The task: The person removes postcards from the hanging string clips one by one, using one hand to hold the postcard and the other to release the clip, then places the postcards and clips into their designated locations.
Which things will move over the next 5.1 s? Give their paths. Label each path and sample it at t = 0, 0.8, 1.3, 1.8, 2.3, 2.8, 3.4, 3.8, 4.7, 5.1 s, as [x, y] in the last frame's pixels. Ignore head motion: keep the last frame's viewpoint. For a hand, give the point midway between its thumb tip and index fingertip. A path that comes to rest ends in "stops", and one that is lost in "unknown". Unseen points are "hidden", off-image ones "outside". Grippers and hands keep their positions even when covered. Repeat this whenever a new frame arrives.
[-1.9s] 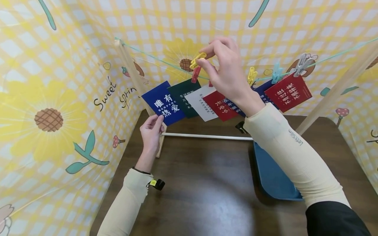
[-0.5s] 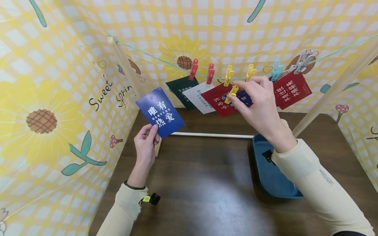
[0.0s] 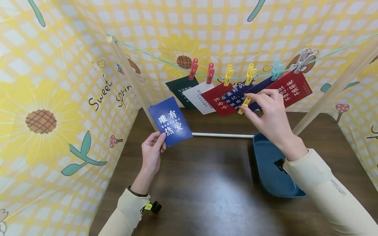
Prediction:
blue postcard with large white characters: [170, 121] [188, 135] [198, 144] [205, 153] [209, 162] [210, 169] [212, 171] stops
yellow clothespin: [245, 106] [261, 121] [270, 132] [273, 141] [271, 151] [270, 161] [270, 169] [272, 174] stops
left hand: [159, 133] [175, 145] [184, 153] [189, 160] [194, 167] [195, 173] [195, 175] stops
right hand: [236, 103] [252, 119] [260, 130] [263, 140] [261, 150] [258, 157] [258, 162] [259, 164] stops

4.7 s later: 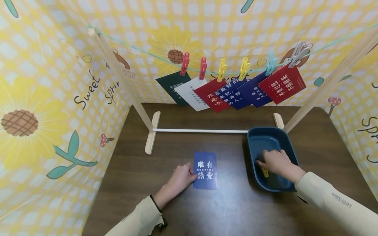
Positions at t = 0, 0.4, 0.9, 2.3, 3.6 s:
left hand: [188, 174] [188, 174] [188, 174] [178, 130] [169, 101]
right hand: [253, 161] [253, 161] [250, 158] [215, 117] [178, 59]

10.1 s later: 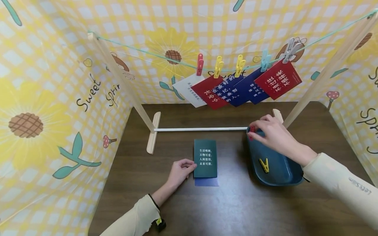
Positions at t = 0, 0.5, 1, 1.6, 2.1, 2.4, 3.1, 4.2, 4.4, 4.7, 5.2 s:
dark green postcard: [205, 159] [205, 162] [206, 164] [207, 166] stops
red clothespin: [252, 133] [259, 143] [271, 152] [275, 163] [274, 166] stops
left hand: [190, 164] [189, 166] [190, 168] [190, 170] [190, 171] [189, 172] [190, 173] [189, 134] [184, 124] [181, 111] [183, 100]
right hand: [242, 132] [248, 142] [259, 149] [263, 155] [263, 157] [263, 157] [258, 153] [227, 110] [225, 95] [217, 71] [198, 59]

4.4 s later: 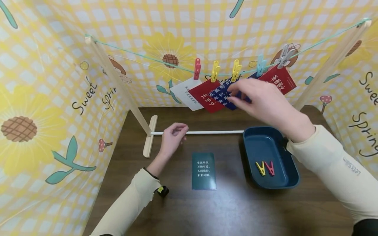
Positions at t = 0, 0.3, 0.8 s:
left hand: [182, 127] [178, 114] [180, 103]
right hand: [222, 98] [214, 75] [195, 63]

